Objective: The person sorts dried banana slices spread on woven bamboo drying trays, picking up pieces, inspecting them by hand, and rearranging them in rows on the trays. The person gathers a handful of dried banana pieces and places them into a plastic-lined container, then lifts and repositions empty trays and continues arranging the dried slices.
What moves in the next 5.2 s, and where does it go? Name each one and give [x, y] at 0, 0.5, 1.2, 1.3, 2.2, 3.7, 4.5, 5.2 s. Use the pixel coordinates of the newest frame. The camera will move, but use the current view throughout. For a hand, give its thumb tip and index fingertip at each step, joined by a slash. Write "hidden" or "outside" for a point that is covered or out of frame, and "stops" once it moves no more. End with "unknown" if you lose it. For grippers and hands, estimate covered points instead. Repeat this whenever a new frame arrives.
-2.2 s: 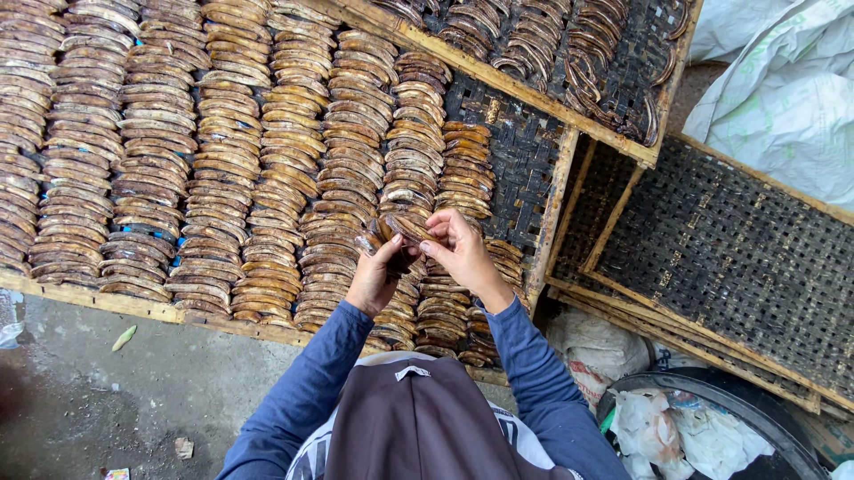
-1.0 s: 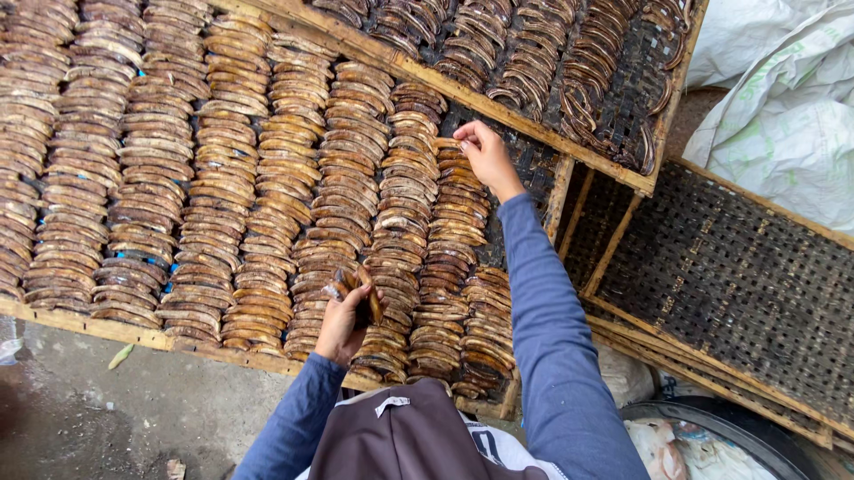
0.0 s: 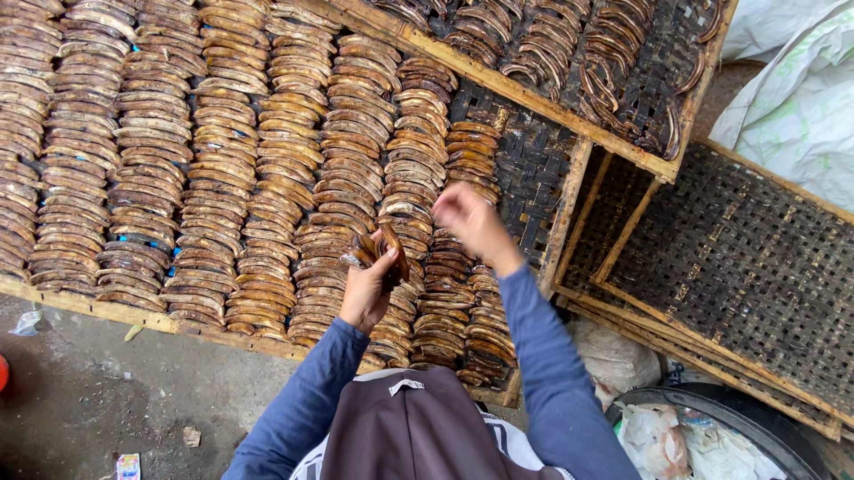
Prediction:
handful of dried banana slices: [379, 253] [373, 262] [363, 268] [364, 267] [395, 244] [359, 263] [384, 238] [358, 261]
left hand: [392, 252]/[384, 230] [378, 252]/[379, 235] [364, 258]/[372, 259] [366, 259]/[375, 259] [413, 253]/[416, 239] [361, 251]/[368, 246] [379, 232]/[394, 222] [353, 250]/[367, 238]
right hand: [439, 214]/[442, 210] [457, 180]/[454, 171] [475, 113]/[467, 110] [473, 117]/[464, 111] [420, 238]/[427, 211] [483, 109]/[469, 105] [397, 237]/[403, 218] [475, 95]/[476, 88]

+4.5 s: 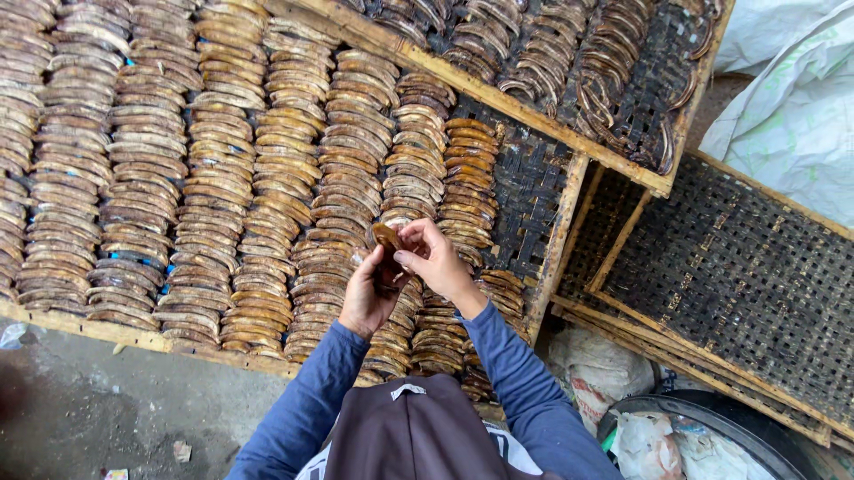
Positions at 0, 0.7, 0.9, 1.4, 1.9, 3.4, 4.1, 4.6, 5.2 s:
handful of dried banana slices: [383, 253] [356, 276] [354, 275] [365, 272] [360, 279] [380, 279] [401, 242] [358, 274] [368, 269]
bamboo tray of dark banana slices: [560, 67] [560, 67] [560, 67] [560, 67] [536, 47] [525, 28] [537, 23] stops
left hand: [377, 247]/[393, 237] [351, 265]/[365, 253] [351, 265]/[363, 253] [364, 262]/[376, 249] [367, 273]/[377, 259] [375, 269]/[388, 254] [396, 231]/[412, 218] [378, 273]/[380, 268] [377, 273]/[383, 260]
right hand: [396, 253]/[401, 234] [472, 110]/[474, 104] [479, 115]/[484, 112] [457, 169]/[458, 171] [568, 131]/[554, 138] [566, 121]/[565, 116] [462, 217]/[459, 206] [469, 89]/[467, 83] [486, 94]/[473, 84]

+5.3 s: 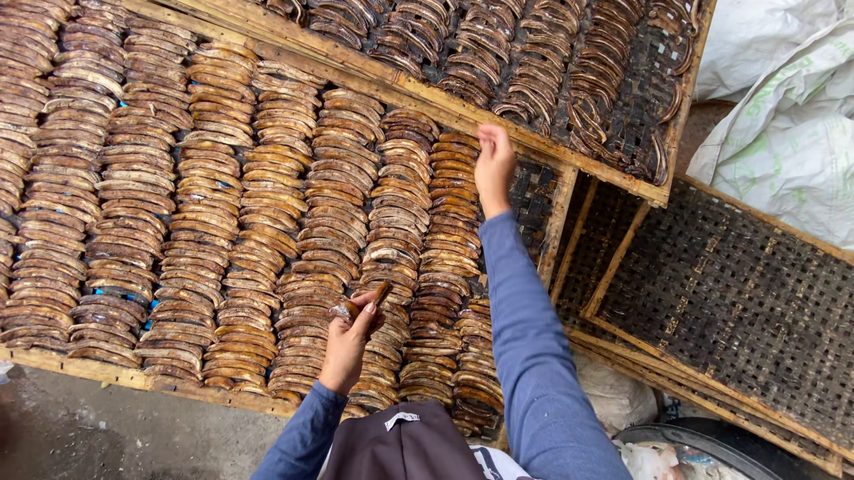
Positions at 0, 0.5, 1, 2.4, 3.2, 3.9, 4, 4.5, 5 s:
handful of dried banana slices: [362, 303] [399, 311] [405, 349] [368, 358] [437, 336] [451, 277] [450, 277] [446, 282] [456, 287]
left hand: [370, 306]/[376, 295] [407, 319]/[416, 308] [418, 346]/[425, 358] [368, 347]/[389, 337] [418, 324]/[429, 313] [465, 277]/[457, 270] [463, 276]/[453, 267] [460, 281]/[452, 278] [443, 262]/[454, 258]
right hand: [484, 136]/[478, 127] [435, 303]/[435, 294] [425, 355]/[437, 342] [497, 278]/[493, 273] [456, 346]/[461, 335] [496, 283]/[496, 279] [495, 282]/[497, 279] [493, 291]/[489, 284] [476, 298]/[481, 287]

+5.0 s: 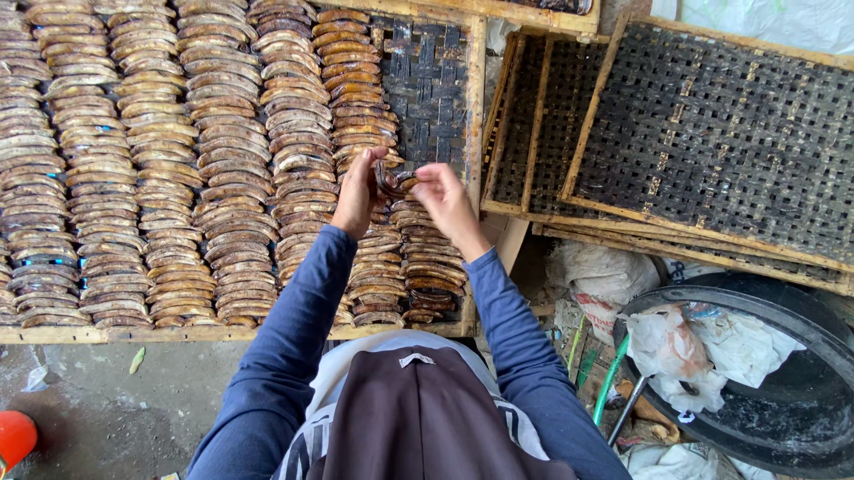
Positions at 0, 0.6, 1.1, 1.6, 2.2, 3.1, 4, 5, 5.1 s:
handful of dried banana slices: [394, 181] [418, 164] [415, 166] [412, 167] hidden hidden hidden hidden hidden
left hand: [368, 155]/[384, 152] [406, 164]/[408, 155] [392, 178]/[403, 163] [382, 183]/[389, 172] [360, 256]/[361, 241] [357, 281]/[361, 270] [340, 262]/[339, 253] [251, 288]/[249, 280] [264, 281]/[263, 274]
right hand: [418, 189]/[421, 176] [440, 162]/[439, 159] [440, 173]/[433, 167] [450, 174]/[441, 162] [535, 280]/[543, 275] [488, 348]/[490, 348] [508, 173]/[513, 163] [523, 286]/[530, 279] [529, 303]/[534, 298]

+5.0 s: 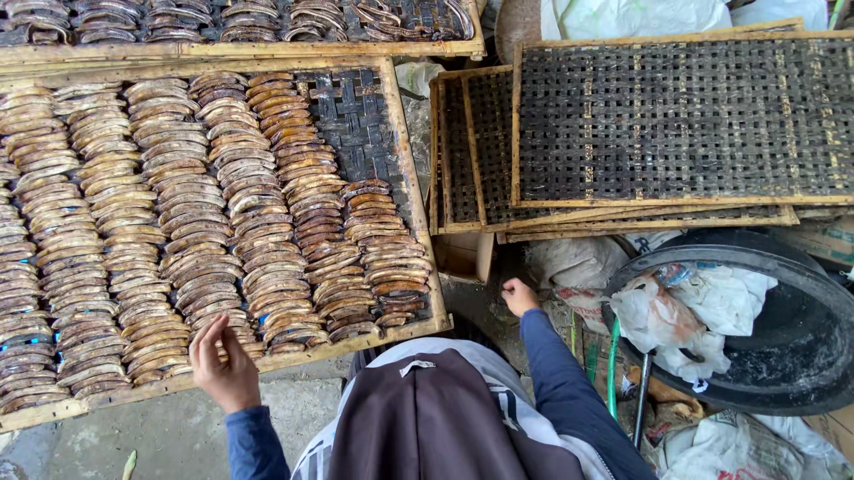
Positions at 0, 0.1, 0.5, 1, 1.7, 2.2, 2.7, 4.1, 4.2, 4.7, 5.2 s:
bunch of dark dried banana slices: hidden hidden hidden hidden outside outside outside [359, 19] [362, 14] [358, 17] [350, 250]
left hand: [226, 324]/[222, 315] [237, 314]/[234, 306] [237, 368]/[233, 362] [242, 384]/[237, 376] [311, 197]/[297, 176] [311, 99]/[288, 65] [312, 95]/[272, 53] [315, 171]/[285, 149] [313, 193]/[282, 174] [355, 182]/[343, 172] [348, 248]/[354, 239]
right hand: [493, 284]/[499, 276] [504, 300]/[508, 295] [493, 286]/[497, 280] [478, 229]/[481, 220] [403, 26]/[409, 9] outside outside [366, 27]/[364, 2] [370, 18]/[373, 5] [369, 34]/[369, 16] [371, 255]/[348, 232]

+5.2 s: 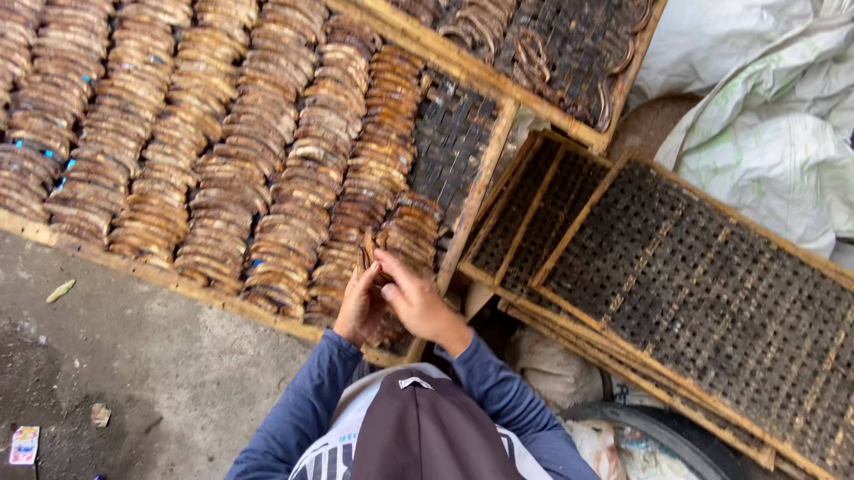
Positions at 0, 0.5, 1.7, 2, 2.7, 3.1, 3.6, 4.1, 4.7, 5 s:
bunch of dark dried banana slices: [374, 264] [384, 293] [364, 272] [368, 271] [378, 270] [386, 268] [316, 254] [298, 259] [332, 260] [346, 260]
left hand: [373, 263]/[383, 257] [375, 294]/[387, 280] [359, 269]/[372, 267] [366, 271]/[377, 274] [380, 271]/[385, 266] [389, 278]/[396, 262] [324, 246]/[326, 239] [305, 254]/[310, 248] [333, 262]/[343, 252] [346, 256]/[358, 249]
right hand: [390, 289]/[383, 255] [400, 284]/[397, 265] [543, 308]/[545, 298] [439, 313]/[444, 297] [452, 278]/[457, 267] [418, 282]/[421, 268] [440, 196]/[442, 191] [452, 196]/[459, 195] [425, 211]/[426, 199] [375, 246]/[373, 231]

